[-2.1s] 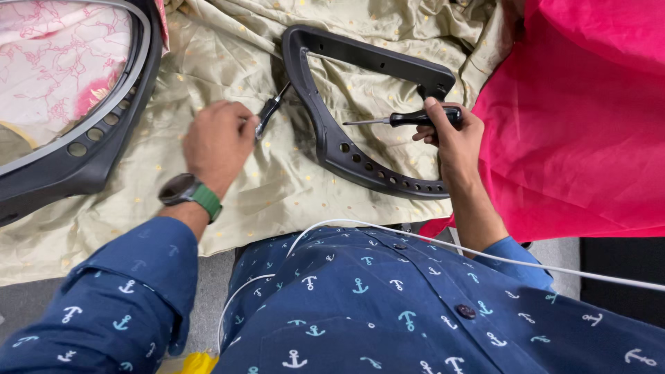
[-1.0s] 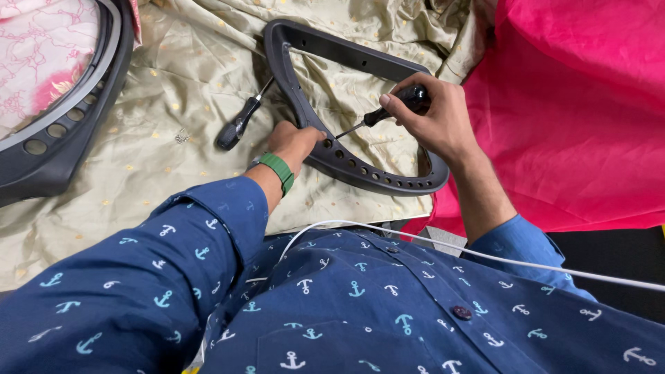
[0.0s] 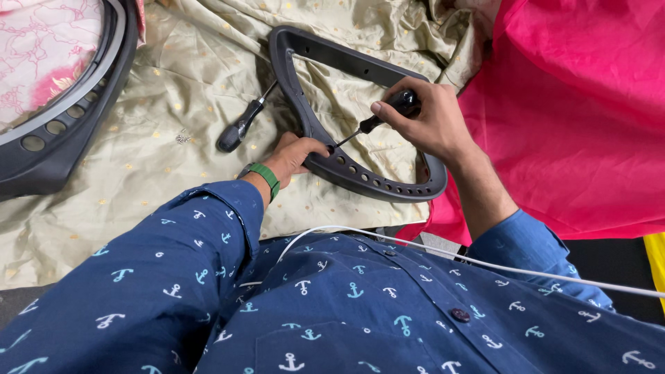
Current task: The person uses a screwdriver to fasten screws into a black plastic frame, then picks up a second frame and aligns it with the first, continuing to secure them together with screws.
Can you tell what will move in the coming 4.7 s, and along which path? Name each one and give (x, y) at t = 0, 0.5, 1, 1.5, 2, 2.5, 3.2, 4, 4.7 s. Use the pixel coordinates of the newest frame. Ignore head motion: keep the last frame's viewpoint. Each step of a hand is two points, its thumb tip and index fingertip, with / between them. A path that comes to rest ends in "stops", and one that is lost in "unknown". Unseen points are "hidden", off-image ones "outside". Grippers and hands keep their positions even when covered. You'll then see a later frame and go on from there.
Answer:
small black plastic frame with holes: (335, 158) (334, 158) (332, 154) (330, 152) (331, 154) (330, 152) (328, 155) (328, 152) (295, 98)
black-handled screwdriver: (378, 119) (371, 117) (357, 111) (360, 113) (359, 119) (362, 124) (363, 118) (395, 109) (374, 132)
left hand: (324, 150)/(325, 152) (325, 147)/(322, 148) (322, 148)/(317, 154) (319, 147)/(324, 146) (324, 148)/(319, 154) (320, 143)/(319, 147) (319, 148)/(314, 148) (319, 142)/(313, 143) (292, 62)/(274, 67)
right hand: (375, 109)/(390, 104) (369, 116)/(376, 102) (361, 119)/(364, 97) (360, 118)/(378, 100) (349, 117)/(379, 108) (369, 137)/(354, 121) (373, 124)/(361, 115) (407, 118)/(404, 100) (381, 142)/(382, 127)

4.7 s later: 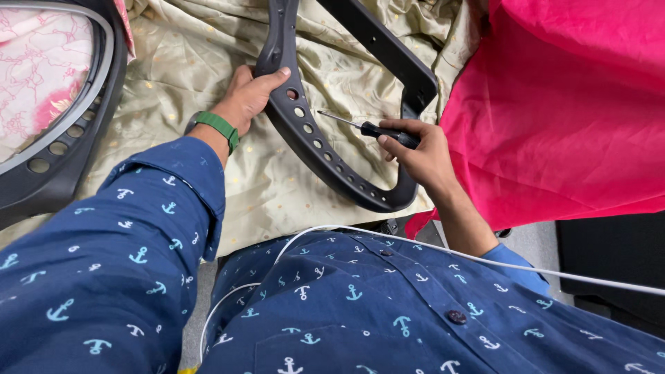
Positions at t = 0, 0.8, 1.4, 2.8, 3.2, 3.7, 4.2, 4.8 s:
small black plastic frame with holes: (292, 104) (294, 92) (297, 100) (320, 73) stops
black-handled screwdriver: (374, 131) (373, 141) (363, 132) (362, 127) (365, 131) (384, 125) (382, 116) (378, 124)
left hand: (285, 69)/(269, 75) (294, 63)/(275, 59) (204, 80)/(203, 87) (208, 123)/(190, 116) (248, 119)/(238, 121) (336, 131)/(325, 139) (355, 124)/(348, 135) (355, 135)/(353, 147)
right hand: (382, 140)/(382, 125) (379, 149)/(380, 139) (387, 127)/(379, 140) (385, 123)/(380, 136) (387, 130)/(378, 140) (384, 147)/(378, 138) (364, 135)/(359, 129) (360, 142)/(359, 141)

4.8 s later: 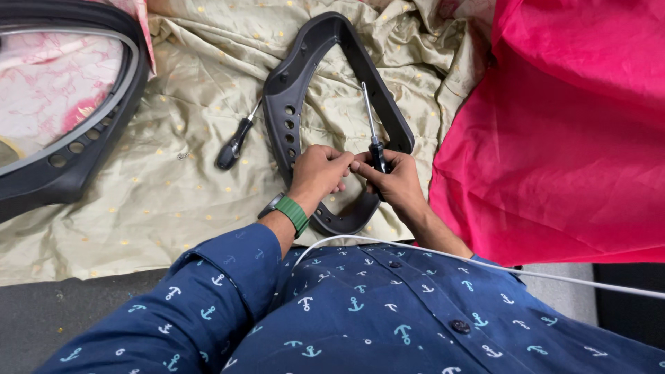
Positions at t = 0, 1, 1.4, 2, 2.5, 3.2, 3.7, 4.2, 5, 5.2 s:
small black plastic frame with holes: (287, 117) (283, 116) (282, 114) (279, 112) (323, 90) (332, 92) (327, 93) (327, 102) (325, 77) (322, 77)
black-handled screwdriver: (376, 149) (361, 167) (352, 171) (344, 180) (344, 176) (354, 177) (350, 175) (348, 164) (350, 166) (343, 166)
left hand: (352, 158)/(350, 169) (310, 172)/(282, 179) (325, 172)/(284, 179) (306, 143)/(308, 153) (316, 127)/(316, 137) (318, 124)/(314, 140) (301, 136)/(306, 157) (328, 205)/(311, 173) (299, 154)/(268, 154) (297, 146)/(275, 162)
right hand: (356, 166)/(356, 164) (356, 180)/(357, 182) (348, 184)/(353, 183) (345, 195)/(350, 187) (337, 189)/(340, 198) (344, 188)/(343, 200) (341, 186)/(343, 195) (338, 173)/(339, 181) stops

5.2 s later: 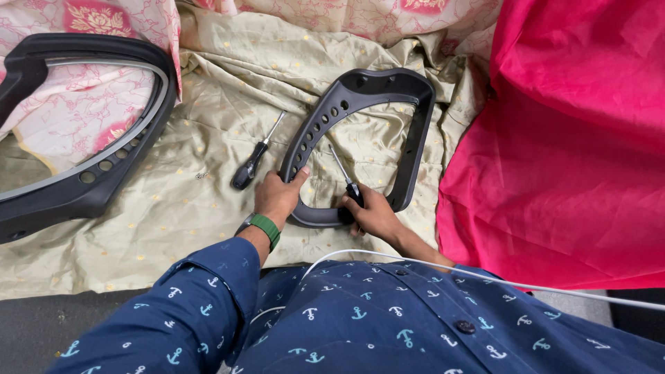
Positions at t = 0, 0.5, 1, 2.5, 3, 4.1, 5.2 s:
small black plastic frame with holes: (338, 107) (344, 111) (363, 120) (369, 127) (371, 121) stops
black-handled screwdriver: (351, 188) (347, 190) (347, 193) (316, 172) (311, 171) (317, 170) (317, 170)
left hand: (308, 170)/(287, 185) (306, 165)/(290, 186) (312, 163)/(296, 177) (303, 190)/(300, 172) (298, 183)/(304, 176) (301, 183)/(304, 179) (305, 190)/(304, 182)
right hand: (345, 199)/(348, 201) (342, 201)/(347, 200) (340, 203)/(346, 207) (310, 190)/(313, 188) stops

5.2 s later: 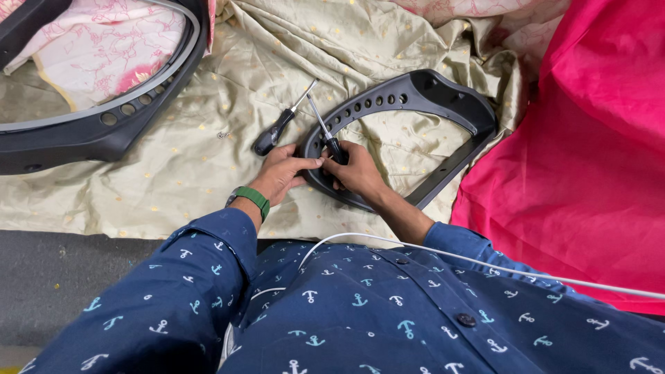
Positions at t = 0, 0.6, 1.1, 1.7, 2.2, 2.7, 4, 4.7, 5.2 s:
black-handled screwdriver: (331, 142) (334, 144) (332, 143) (332, 146) (346, 146) (358, 153) (400, 137) (381, 142) (379, 144)
left hand: (317, 162)/(316, 153) (316, 167)/(315, 151) (317, 159)/(316, 152) (316, 159)/(314, 153) (317, 159)/(312, 154) (319, 158)/(315, 151) (309, 148)/(313, 148) stops
right hand: (322, 162)/(325, 160) (323, 160)/(325, 161) (320, 160)/(325, 161) (321, 163)/(323, 162) (340, 153)/(340, 163) (362, 172)/(359, 148) (400, 136)/(425, 117) (380, 146)/(400, 118) (379, 147)/(398, 117)

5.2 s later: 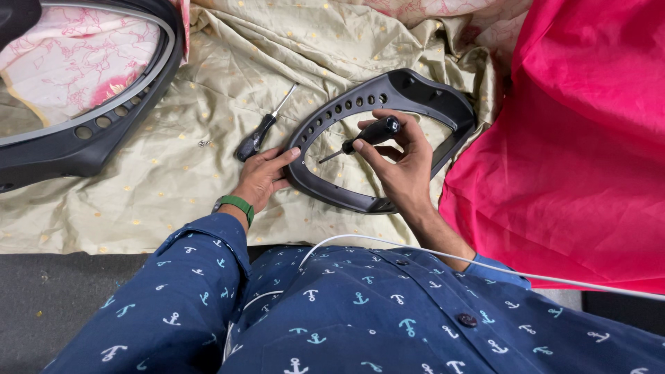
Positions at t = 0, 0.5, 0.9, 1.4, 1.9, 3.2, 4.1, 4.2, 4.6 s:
black-handled screwdriver: (359, 142) (357, 143) (360, 140) (362, 130) (344, 137) (326, 141) stops
right hand: (358, 145)/(374, 116) (356, 146)/(374, 108) (358, 142)/(383, 99) (363, 131)/(393, 78) (345, 142)/(364, 95) (318, 147)/(321, 113) (330, 153)/(325, 109) (327, 150)/(321, 122) (331, 144)/(325, 112)

